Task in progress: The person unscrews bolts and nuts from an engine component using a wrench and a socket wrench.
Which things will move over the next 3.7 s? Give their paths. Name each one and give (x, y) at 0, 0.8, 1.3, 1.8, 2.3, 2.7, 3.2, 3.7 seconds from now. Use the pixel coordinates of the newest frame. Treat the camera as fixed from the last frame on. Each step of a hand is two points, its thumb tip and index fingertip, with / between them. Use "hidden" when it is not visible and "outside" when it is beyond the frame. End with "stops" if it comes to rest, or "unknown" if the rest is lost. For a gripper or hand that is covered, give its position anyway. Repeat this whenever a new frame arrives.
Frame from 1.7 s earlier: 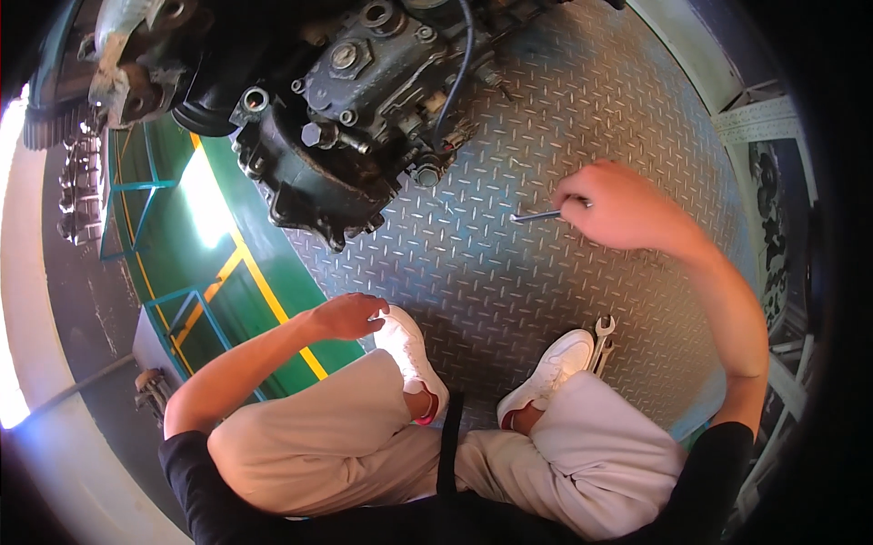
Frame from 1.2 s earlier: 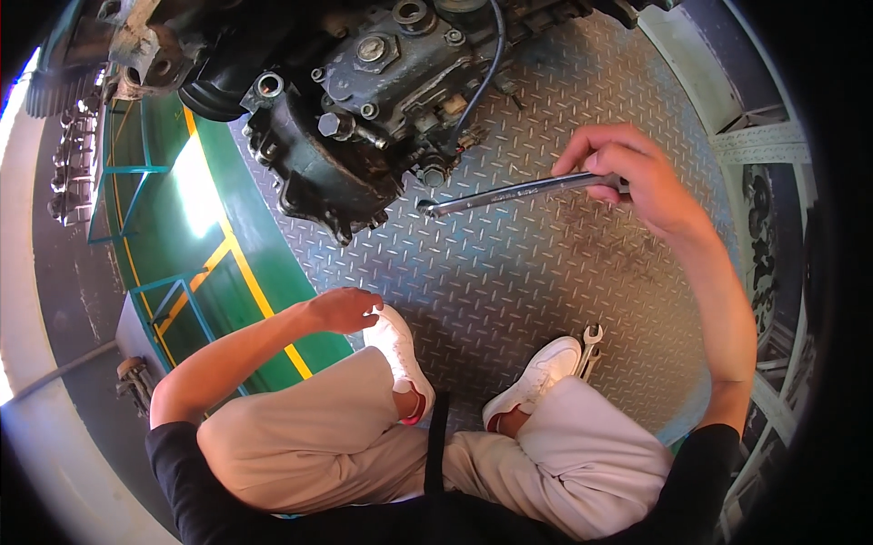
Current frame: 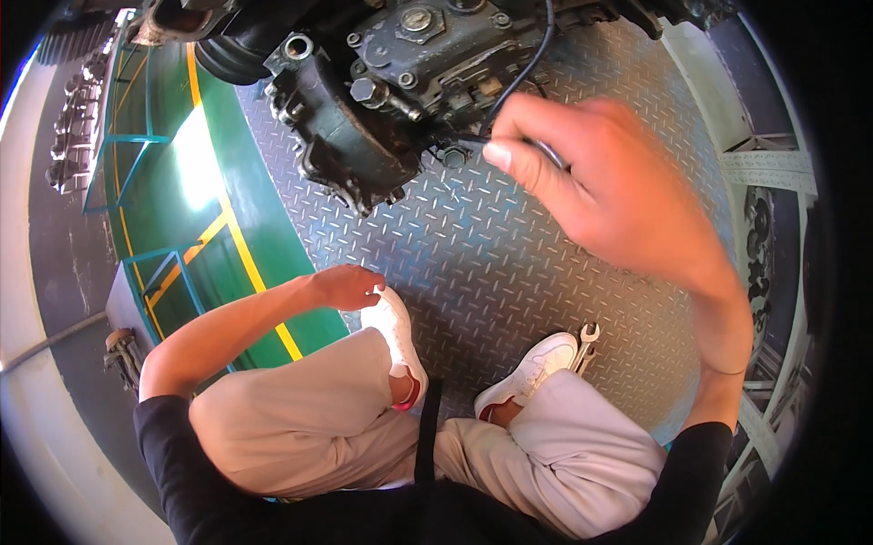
long steel combination wrench: (511, 144) (474, 194) (482, 174) (491, 153) (494, 168) (523, 202) (538, 223) (505, 285)
left hand: (375, 297)/(378, 289) (376, 294)/(380, 285) (409, 282)/(404, 277) (406, 284)/(401, 278) (406, 279)/(404, 274) (406, 281)/(406, 276) (402, 284)/(398, 278) (430, 299)/(445, 254)
right hand: (503, 153)/(526, 155) (475, 242)/(495, 230) (451, 150)/(482, 149) (456, 175)/(496, 176) (476, 174)/(518, 186) (504, 208)/(539, 212) (486, 205)/(539, 230) (481, 237)/(530, 273)

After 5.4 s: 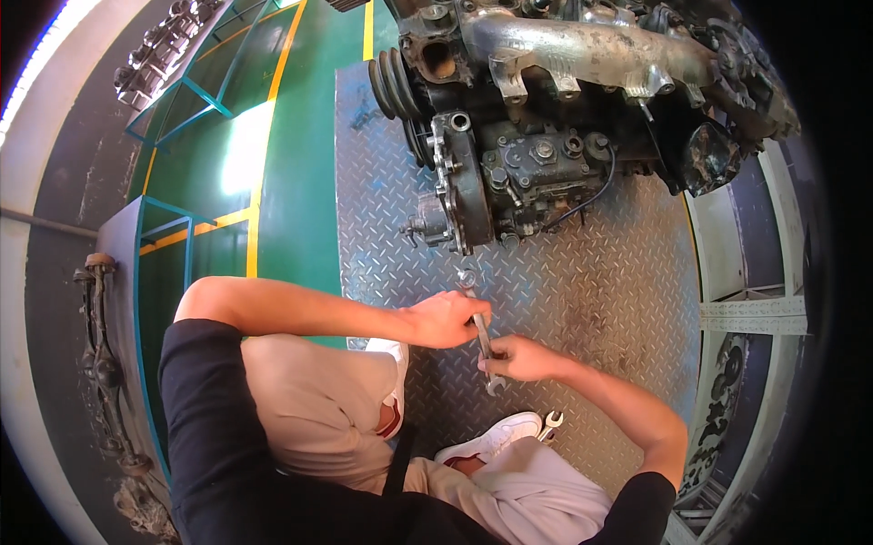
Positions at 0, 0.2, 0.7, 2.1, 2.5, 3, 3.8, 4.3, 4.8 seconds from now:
long steel combination wrench: (482, 331) (480, 320) (476, 318) (444, 302) (446, 300) (432, 310) (450, 308) (468, 299) (433, 318)
left hand: (474, 330)/(484, 322) (471, 319)/(480, 312) (473, 300)/(479, 300) (445, 277)/(452, 277) (445, 288)/(457, 290) (440, 292)/(453, 295) (450, 309)/(460, 309) (465, 305)/(471, 302) (451, 317)/(460, 316)
right hand: (483, 368)/(489, 369) (481, 358)/(487, 362) (476, 353)/(470, 348) (425, 362)/(423, 315) (422, 359)/(425, 325) (422, 373)/(418, 354) (442, 354)/(435, 346) (472, 333)/(465, 331) (448, 355)/(441, 356)

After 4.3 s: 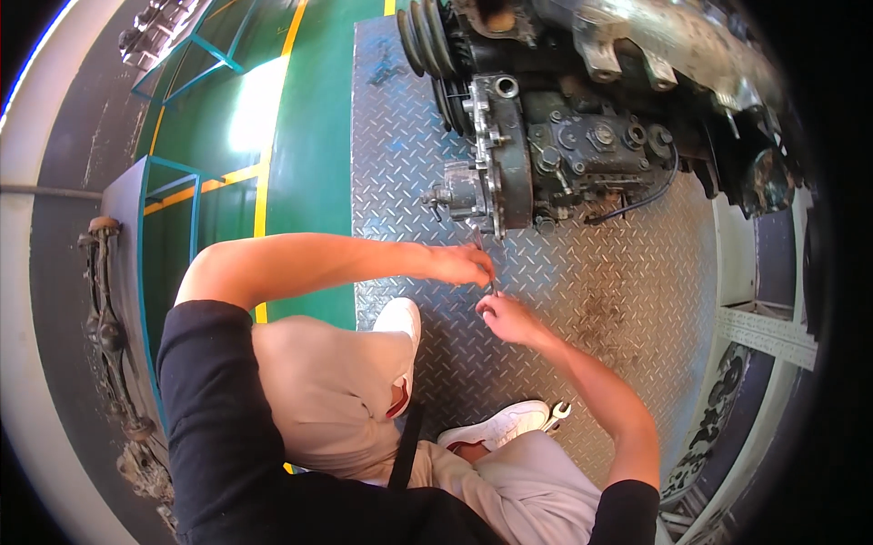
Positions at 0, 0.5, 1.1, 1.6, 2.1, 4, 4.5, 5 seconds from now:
long steel combination wrench: (487, 277) (450, 295) (487, 302) (509, 287) (535, 271) (686, 241) (654, 243) (617, 215)
left hand: (485, 285)/(491, 280) (470, 296)/(477, 294) (437, 321)/(438, 318) (423, 307)/(425, 312) (417, 298)/(420, 303) stops
right hand: (488, 312)/(481, 309) (463, 336)/(455, 335) (518, 321)/(506, 323) (545, 304)/(538, 302) (557, 312)/(555, 302) (681, 257)/(674, 282) (641, 266)/(642, 284) (597, 271)/(599, 266)

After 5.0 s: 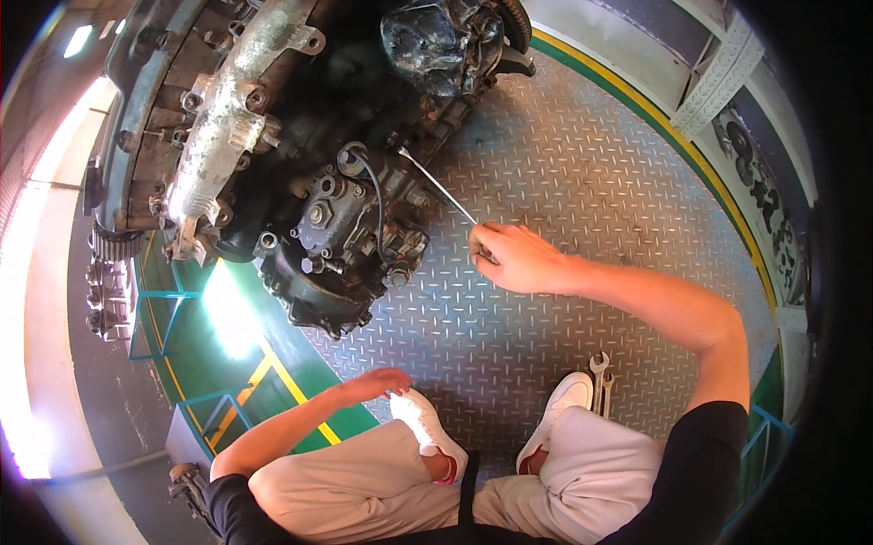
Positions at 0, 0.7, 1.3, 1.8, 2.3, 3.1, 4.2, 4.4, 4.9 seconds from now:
long steel combination wrench: (453, 202) (461, 164) (436, 153) (431, 165) (467, 121) (426, 134) (440, 167) (424, 130) (452, 111)
right hand: (479, 258)/(481, 251) (485, 202)/(485, 205) (464, 219)/(459, 210) (474, 212)/(467, 189) (481, 187)/(466, 165) (462, 180)/(465, 178) (457, 181)/(469, 183) (450, 169)/(462, 172) (451, 163)/(450, 155)

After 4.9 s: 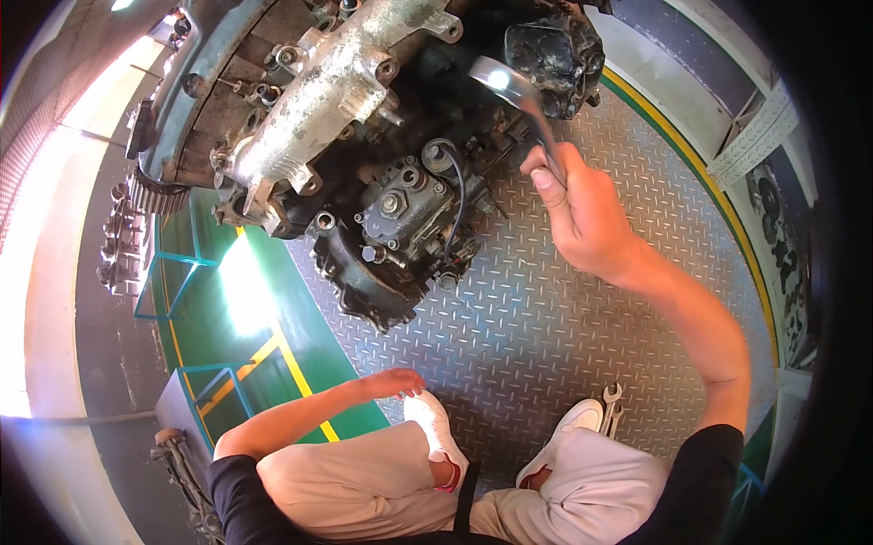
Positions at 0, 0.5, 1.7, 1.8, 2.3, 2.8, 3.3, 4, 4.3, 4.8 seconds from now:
long steel combination wrench: (542, 131) (530, 162) (583, 153) (531, 137) (527, 146) (540, 128) (508, 149) (529, 175) (531, 193) (528, 198)
right hand: (533, 179)/(532, 171) (519, 184)/(514, 174) (538, 177)/(527, 169) (529, 183)/(524, 179) (527, 173)/(528, 169) (522, 170)/(523, 170) (514, 180)/(529, 184) (538, 189)/(537, 183) (527, 200)/(524, 195) (515, 194)/(506, 165)

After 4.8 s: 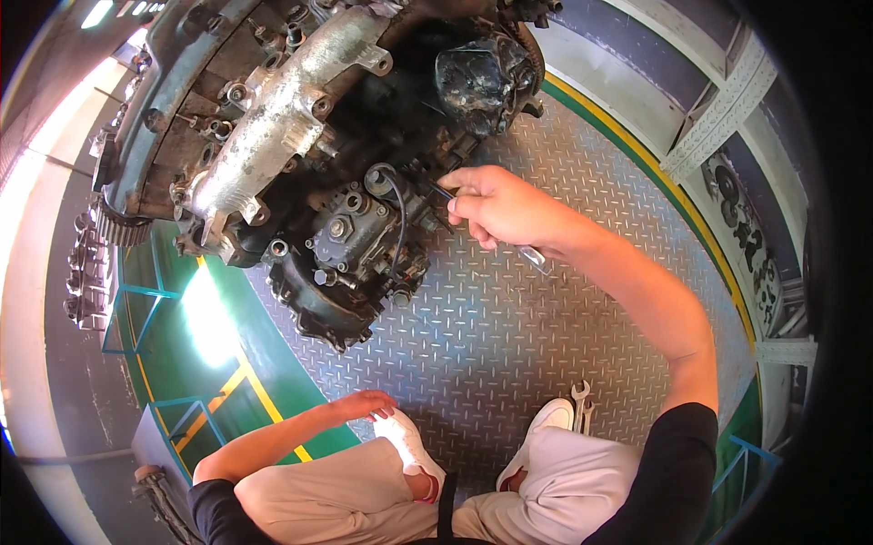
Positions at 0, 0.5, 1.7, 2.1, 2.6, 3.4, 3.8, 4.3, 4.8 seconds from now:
long steel combination wrench: (471, 211) (462, 211) (471, 189) (477, 197) (463, 211) (468, 218) (465, 226) (470, 218) (460, 231)
right hand: (457, 209)/(448, 182) (469, 224)/(458, 211) (475, 204)/(468, 179) (487, 210)/(472, 189) (483, 234)/(462, 204) (474, 244)/(468, 230) (470, 252)/(466, 238) (484, 246)/(474, 235) (458, 262)/(452, 253)

